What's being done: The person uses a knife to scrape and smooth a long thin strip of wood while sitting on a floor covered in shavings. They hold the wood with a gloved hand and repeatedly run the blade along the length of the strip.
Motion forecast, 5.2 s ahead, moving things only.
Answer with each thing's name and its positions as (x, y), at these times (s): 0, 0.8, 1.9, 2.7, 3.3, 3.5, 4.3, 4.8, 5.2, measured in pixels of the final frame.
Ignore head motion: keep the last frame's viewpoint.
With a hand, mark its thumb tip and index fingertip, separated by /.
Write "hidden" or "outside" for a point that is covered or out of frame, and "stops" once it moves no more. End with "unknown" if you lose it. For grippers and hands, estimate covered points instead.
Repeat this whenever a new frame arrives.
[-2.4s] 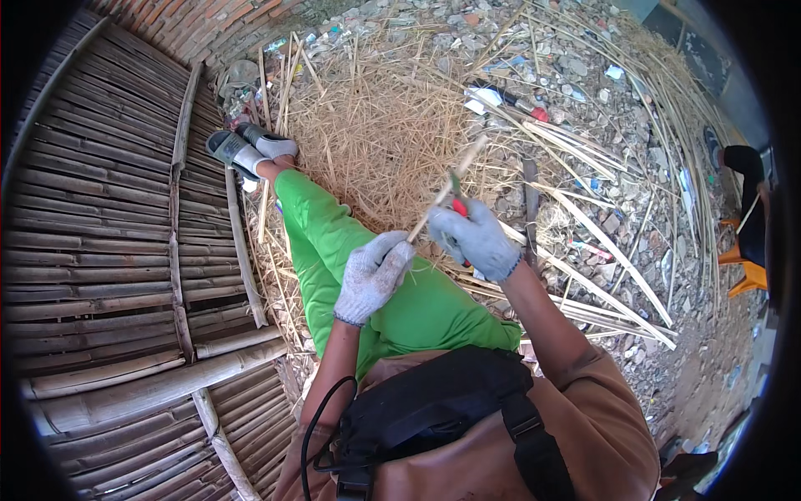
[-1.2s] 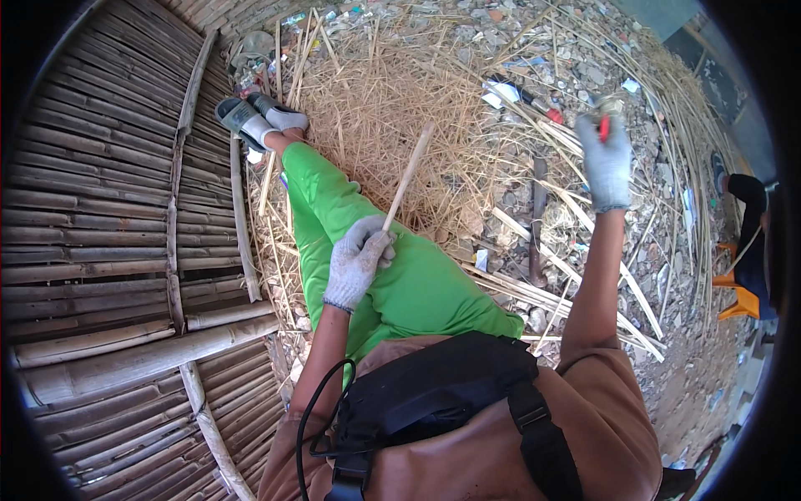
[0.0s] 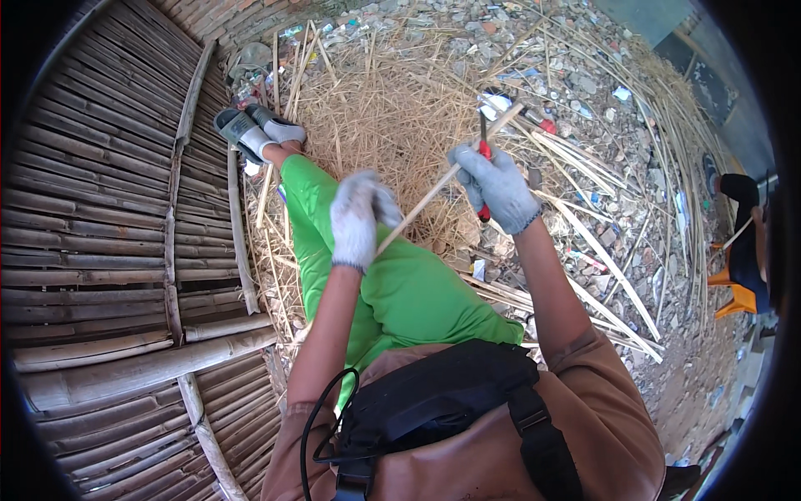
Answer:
red-handled knife: (484, 155) (497, 167) (510, 178) (562, 207) (488, 216) (470, 209) (420, 215) (391, 230) (387, 231)
long thin wooden strip: (444, 180) (449, 198) (455, 212) (355, 258) (362, 263) (361, 275) (360, 295) (360, 292) (353, 323)
left hand: (370, 183)/(374, 171) (386, 173)/(398, 174) (412, 257)/(412, 226) (352, 276)/(357, 266) (358, 284)/(365, 268) (353, 291)/(361, 279) (351, 313)/(363, 306) (358, 296)/(368, 299) (349, 330)/(362, 336)
right hand: (456, 152)/(458, 162) (471, 164)/(467, 172) (489, 173)/(481, 182) (548, 205)/(544, 211) (480, 221)/(485, 223) (461, 215)/(467, 217) (405, 215)/(420, 219) (380, 236)/(402, 237) (373, 236)/(401, 239)

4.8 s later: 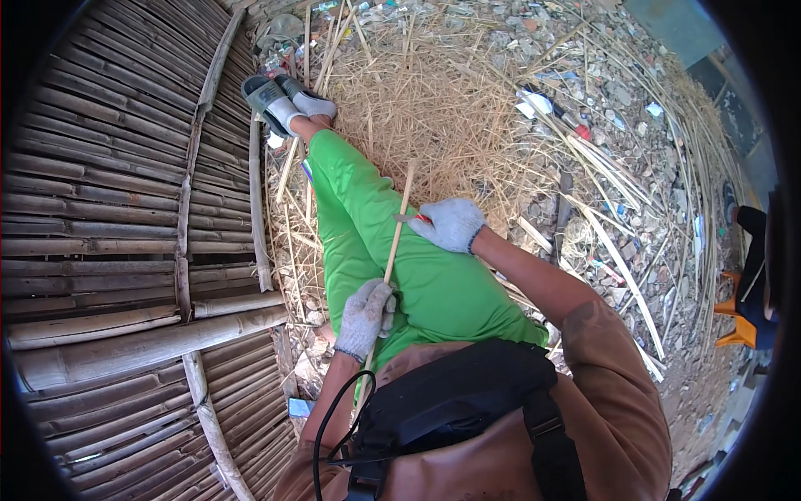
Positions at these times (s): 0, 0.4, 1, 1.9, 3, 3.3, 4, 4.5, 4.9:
long thin wooden strip: (387, 281) (377, 313) (377, 300) (376, 308) (376, 329) (381, 292) (377, 295) (373, 322) (372, 322)
left hand: (386, 285)/(394, 289) (373, 320)/(385, 327) (371, 304)/(384, 312) (374, 315)/(383, 323) (370, 343)/(382, 342) (381, 301)/(387, 301) (377, 303)/(382, 303) (370, 339)/(376, 340) (368, 335)/(374, 337)

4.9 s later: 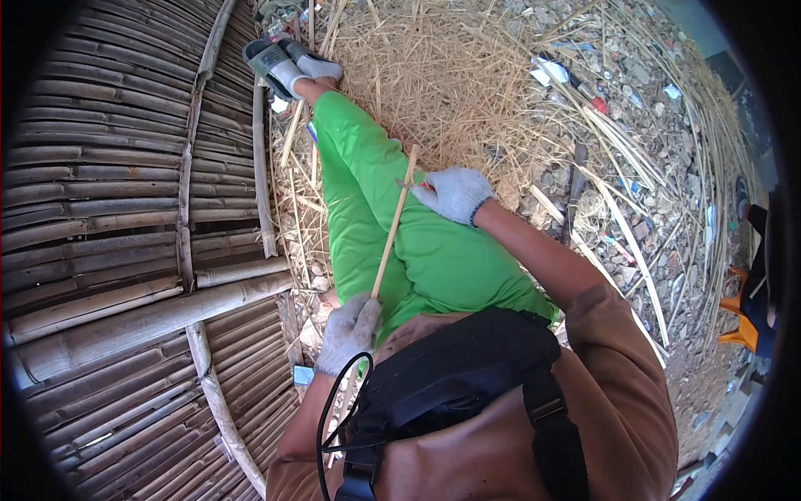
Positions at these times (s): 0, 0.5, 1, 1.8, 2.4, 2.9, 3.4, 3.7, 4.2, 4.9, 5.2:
red-handled knife: (424, 187) (422, 187) (426, 186) (424, 184) (424, 183) (424, 187) (425, 187) (429, 182) (489, 137) (495, 151) (529, 170)
long thin wooden strip: (377, 288) (379, 266) (371, 302) (373, 304) (370, 304) (374, 278) (370, 294) (369, 287) (394, 223) (439, 210) (430, 209)
left hand: (373, 302)/(379, 304) (379, 275)/(376, 269) (365, 326)/(374, 324) (367, 333)/(371, 328) (364, 330)/(367, 326) (371, 296)/(370, 291) (365, 322)/(362, 320) (368, 308)/(359, 310) (389, 266)/(392, 262) (444, 219)/(437, 202) (429, 206)/(426, 188)
right hand: (414, 192)/(438, 196) (410, 193)/(434, 196) (412, 191)/(436, 198) (414, 192)/(437, 197) (413, 193)/(436, 197) (411, 191)/(436, 195) (413, 193)/(437, 196) (415, 185)/(439, 194) (478, 127)/(475, 129) (471, 149)/(483, 168) (495, 167)/(494, 188)

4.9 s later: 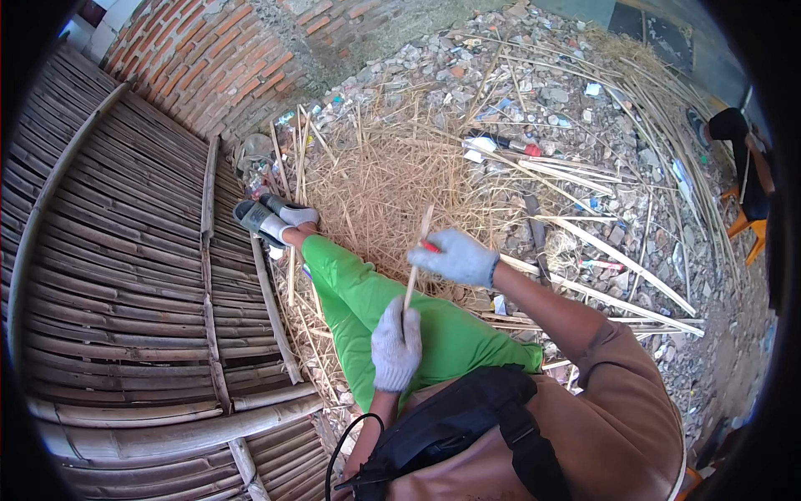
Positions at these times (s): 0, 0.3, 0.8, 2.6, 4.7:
red-handled knife: (431, 247) (449, 253) (472, 261) (482, 246) (559, 233)
long thin wooden strip: (405, 308) (392, 309) (391, 298) (456, 239) (410, 246)
left hand: (411, 314)/(403, 303) (396, 308)/(390, 295) (401, 296)/(394, 283) (475, 245)/(469, 228) (411, 234)/(415, 218)
right hand: (409, 254)/(430, 263) (420, 262)/(430, 277) (442, 265)/(443, 272) (469, 223)/(461, 246) (546, 230)/(552, 232)

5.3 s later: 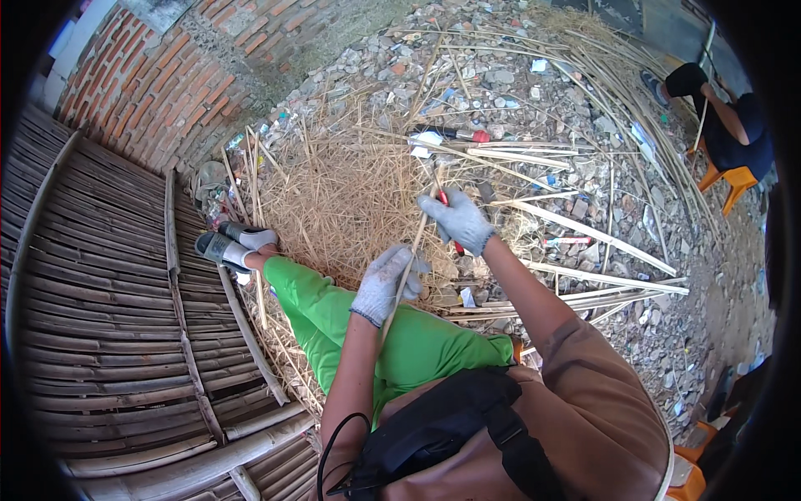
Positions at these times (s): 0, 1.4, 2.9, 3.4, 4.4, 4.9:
red-handled knife: (447, 207) (452, 223) (469, 188) (498, 173) (452, 232) (448, 235)
long thin wooden strip: (411, 261) (409, 267) (393, 273) (384, 288) (410, 321) (403, 328)
left hand: (404, 251)/(414, 253) (418, 260)/(413, 255) (392, 263)/(400, 255) (384, 282)/(395, 278) (382, 263)/(371, 241) outside
right hand: (421, 200)/(429, 211) (432, 218)/(439, 230) (444, 188)/(455, 173) (486, 136)/(478, 154) (425, 227)/(430, 240) (424, 232)/(431, 245)

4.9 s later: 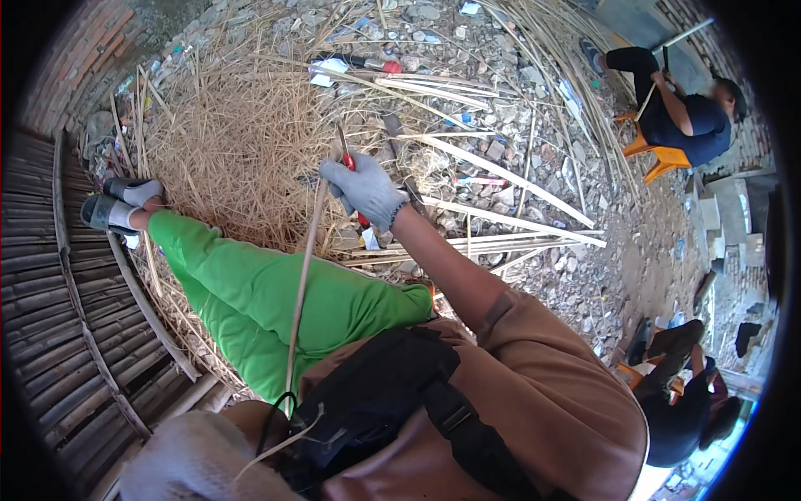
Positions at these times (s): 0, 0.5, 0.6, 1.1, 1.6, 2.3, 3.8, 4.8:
red-handled knife: (350, 169) (349, 166) (358, 170) (451, 103) (340, 173) (329, 224) (315, 177) (313, 156)
long thin wooden strip: (303, 283) (304, 270) (311, 241) (291, 232) (293, 232) (293, 235) (296, 225) (283, 265)
right hand: (322, 166)/(331, 182) (323, 167)/(335, 183) (331, 170)/(341, 187) (415, 94)/(416, 92) (307, 179)/(315, 185) (304, 243)/(333, 242) (286, 179)/(299, 185) (283, 160)/(293, 166)

